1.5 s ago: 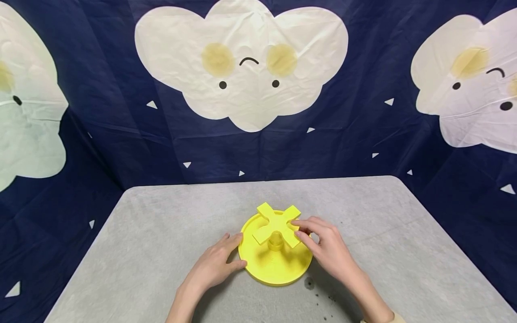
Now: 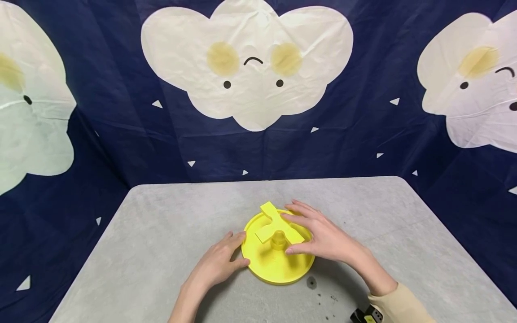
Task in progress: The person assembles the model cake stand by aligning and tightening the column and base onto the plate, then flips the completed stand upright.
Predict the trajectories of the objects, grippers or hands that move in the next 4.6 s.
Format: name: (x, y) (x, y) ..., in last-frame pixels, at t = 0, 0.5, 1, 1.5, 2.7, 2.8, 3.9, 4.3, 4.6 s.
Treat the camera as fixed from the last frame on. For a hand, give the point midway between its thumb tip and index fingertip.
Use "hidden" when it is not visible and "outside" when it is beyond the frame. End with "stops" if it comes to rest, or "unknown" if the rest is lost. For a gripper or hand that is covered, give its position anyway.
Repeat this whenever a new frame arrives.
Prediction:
yellow model cake stand: (278, 244) (279, 244) (279, 244) (279, 244) (279, 244) (280, 244) (280, 241) (280, 236) (279, 231)
left hand: (240, 249) (240, 249) (239, 247) (239, 237) (240, 235) (240, 235) (236, 236) (235, 230) (233, 224)
right hand: (276, 234) (284, 232) (290, 228) (297, 222) (299, 230) (299, 230) (301, 224) (303, 218) (304, 213)

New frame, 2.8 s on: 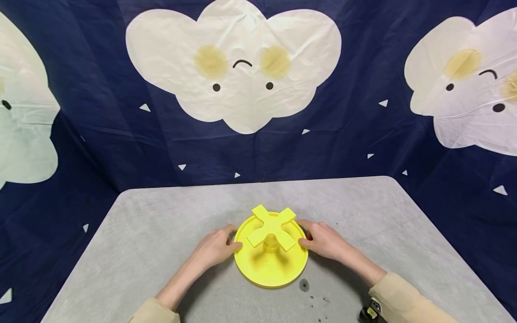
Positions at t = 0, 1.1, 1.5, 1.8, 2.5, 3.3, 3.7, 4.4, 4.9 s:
yellow model cake stand: (271, 247) (271, 244) (271, 240) (270, 235) (270, 224) (270, 216) (271, 216) (271, 221) (271, 221)
left hand: (232, 239) (228, 240) (226, 233) (224, 228) (227, 218) stops
right hand: (291, 232) (293, 226) (295, 221) (296, 215) (296, 207) (296, 202) (298, 204) (298, 208) (299, 212)

